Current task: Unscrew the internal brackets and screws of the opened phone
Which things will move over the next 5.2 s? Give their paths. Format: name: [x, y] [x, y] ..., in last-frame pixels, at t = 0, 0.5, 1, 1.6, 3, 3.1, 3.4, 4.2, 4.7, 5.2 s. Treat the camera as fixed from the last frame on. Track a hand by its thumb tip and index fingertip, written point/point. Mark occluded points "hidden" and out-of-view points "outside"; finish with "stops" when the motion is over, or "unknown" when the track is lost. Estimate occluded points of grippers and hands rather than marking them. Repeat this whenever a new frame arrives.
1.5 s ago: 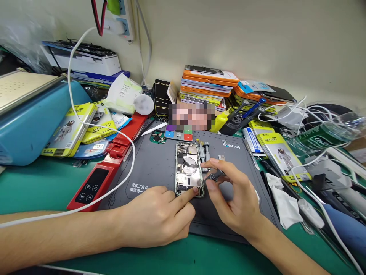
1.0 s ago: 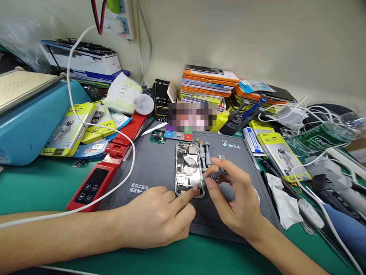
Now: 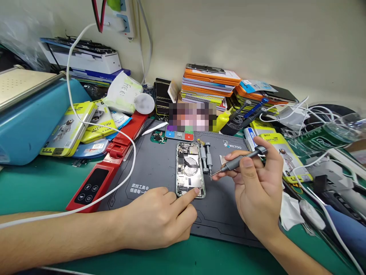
gray precision screwdriver: [238, 161] [234, 161] [225, 162] [208, 173] [201, 178] [201, 179] [201, 178] [202, 180] [201, 186] [200, 187]
left hand: [187, 214]/[183, 213] [187, 215]/[183, 213] [189, 216]/[183, 213] [190, 216]/[186, 210] [192, 219]/[187, 211] [191, 219]/[186, 212] [190, 215]/[185, 212] [190, 212]/[184, 213] [192, 212]/[187, 212] [199, 221]/[201, 224]
right hand: [245, 156]/[253, 139] [238, 156]/[246, 139] [229, 158]/[234, 140] [204, 176]/[209, 153] [210, 184]/[203, 162] [209, 183]/[201, 163] [209, 182]/[201, 161] [209, 186]/[198, 165] [207, 190]/[197, 173] [204, 190]/[196, 175]

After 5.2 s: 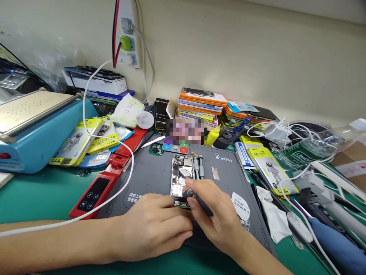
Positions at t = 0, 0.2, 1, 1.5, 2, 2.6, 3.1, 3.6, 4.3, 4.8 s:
gray precision screwdriver: [189, 194] [192, 191] [194, 189] [216, 180] [214, 183] [213, 182] [215, 182] [217, 185] [209, 180] [206, 178]
left hand: [188, 227]/[190, 231] [185, 196]/[181, 209] [184, 184]/[180, 198] [188, 200]/[185, 203] [188, 204]/[186, 207] [188, 198]/[191, 204] [190, 197]/[191, 203] [188, 192]/[187, 200] [190, 195]/[188, 201] [190, 196]/[189, 202]
right hand: [194, 198]/[185, 182] [193, 197]/[187, 178] [194, 195]/[190, 176] [221, 179]/[227, 157] [220, 186]/[226, 162] [220, 183]/[226, 160] [220, 183]/[227, 160] [218, 190]/[232, 169] [216, 179]/[219, 159] [214, 175]/[214, 158]

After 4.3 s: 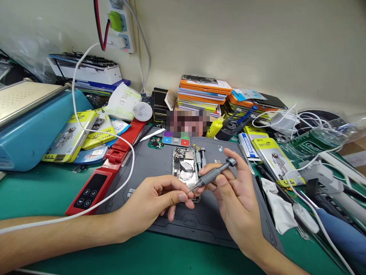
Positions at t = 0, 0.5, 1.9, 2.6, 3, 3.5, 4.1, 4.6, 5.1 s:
gray precision screwdriver: [213, 174] [211, 172] [211, 180] [211, 178] [208, 184] [206, 189] stops
left hand: [193, 190]/[191, 196] [194, 191]/[192, 197] [182, 227]/[186, 224] [181, 225]/[186, 221] [182, 224]/[186, 221] [181, 224]/[186, 220] [182, 225]/[186, 220] [182, 224]/[188, 217] [182, 226]/[186, 220]
right hand: [221, 173]/[225, 151] [219, 169]/[218, 150] [212, 186]/[215, 162] [212, 183]/[214, 159] [208, 189]/[215, 166] [205, 195]/[210, 171] stops

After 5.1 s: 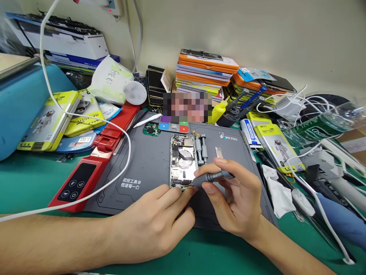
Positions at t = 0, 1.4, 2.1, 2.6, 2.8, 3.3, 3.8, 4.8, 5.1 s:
gray precision screwdriver: [210, 177] [220, 178] [216, 187] [220, 179] [218, 176] [215, 176] [215, 172] [214, 167] [217, 168]
left hand: [182, 215]/[186, 209] [183, 214]/[185, 209] [183, 213]/[185, 208] [182, 213]/[185, 208] [183, 215]/[186, 208] [182, 214]/[185, 209] [182, 213]/[186, 207] [181, 210]/[184, 212] [190, 204]/[189, 206]
right hand: [205, 185]/[216, 160] [223, 184]/[233, 159] [219, 195]/[223, 172] [225, 185]/[235, 160] [224, 179]/[230, 155] [221, 180]/[223, 156] [222, 173]/[227, 149] [212, 161]/[222, 146] [220, 158]/[221, 142]

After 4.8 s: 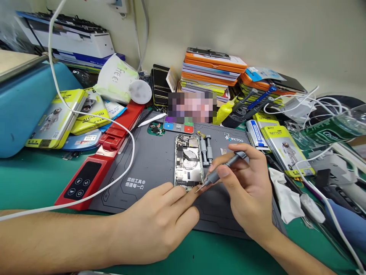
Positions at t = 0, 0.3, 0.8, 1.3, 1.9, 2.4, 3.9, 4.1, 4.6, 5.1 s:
gray precision screwdriver: [221, 170] [225, 171] [215, 173] [212, 172] [213, 172] [236, 168] [218, 172] [215, 175] [222, 175] [221, 177]
left hand: [186, 212]/[188, 214] [196, 206]/[194, 208] [197, 204]/[192, 207] [194, 204]/[190, 209] [196, 204]/[192, 207] [198, 208]/[197, 202] [197, 207]/[188, 210] [197, 208]/[188, 209] [201, 206]/[195, 210] [193, 200]/[178, 213]
right hand: [220, 163]/[230, 148] [228, 161]/[229, 144] [219, 167]/[218, 147] [215, 165]/[216, 147] [217, 165]/[215, 147] [225, 169]/[246, 145] [212, 176]/[214, 154] [224, 175]/[217, 155] [229, 180]/[216, 155] [229, 179]/[220, 157]

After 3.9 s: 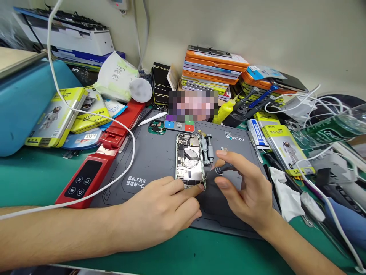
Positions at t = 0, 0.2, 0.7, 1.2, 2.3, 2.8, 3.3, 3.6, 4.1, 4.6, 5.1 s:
gray precision screwdriver: [220, 170] [217, 174] [224, 174] [223, 175] [215, 177] [252, 170] [240, 171] [241, 171] [249, 175] [250, 177] [238, 170]
left hand: [198, 206]/[189, 208] [198, 207]/[189, 208] [203, 205]/[196, 209] [194, 198]/[179, 212] [196, 174]/[184, 193] [195, 172]/[186, 187] [200, 185]/[199, 188] [203, 187]/[206, 190] [201, 182]/[206, 186] [202, 185]/[205, 189] [200, 185]/[203, 189]
right hand: [214, 175]/[216, 153] [226, 174]/[220, 153] [231, 178]/[218, 153] [230, 178]/[223, 155] [210, 179]/[209, 161] [243, 172]/[275, 146] [243, 172]/[257, 140] [243, 172]/[255, 140] [243, 179]/[276, 147] [242, 181]/[276, 151] [239, 170]/[251, 140]

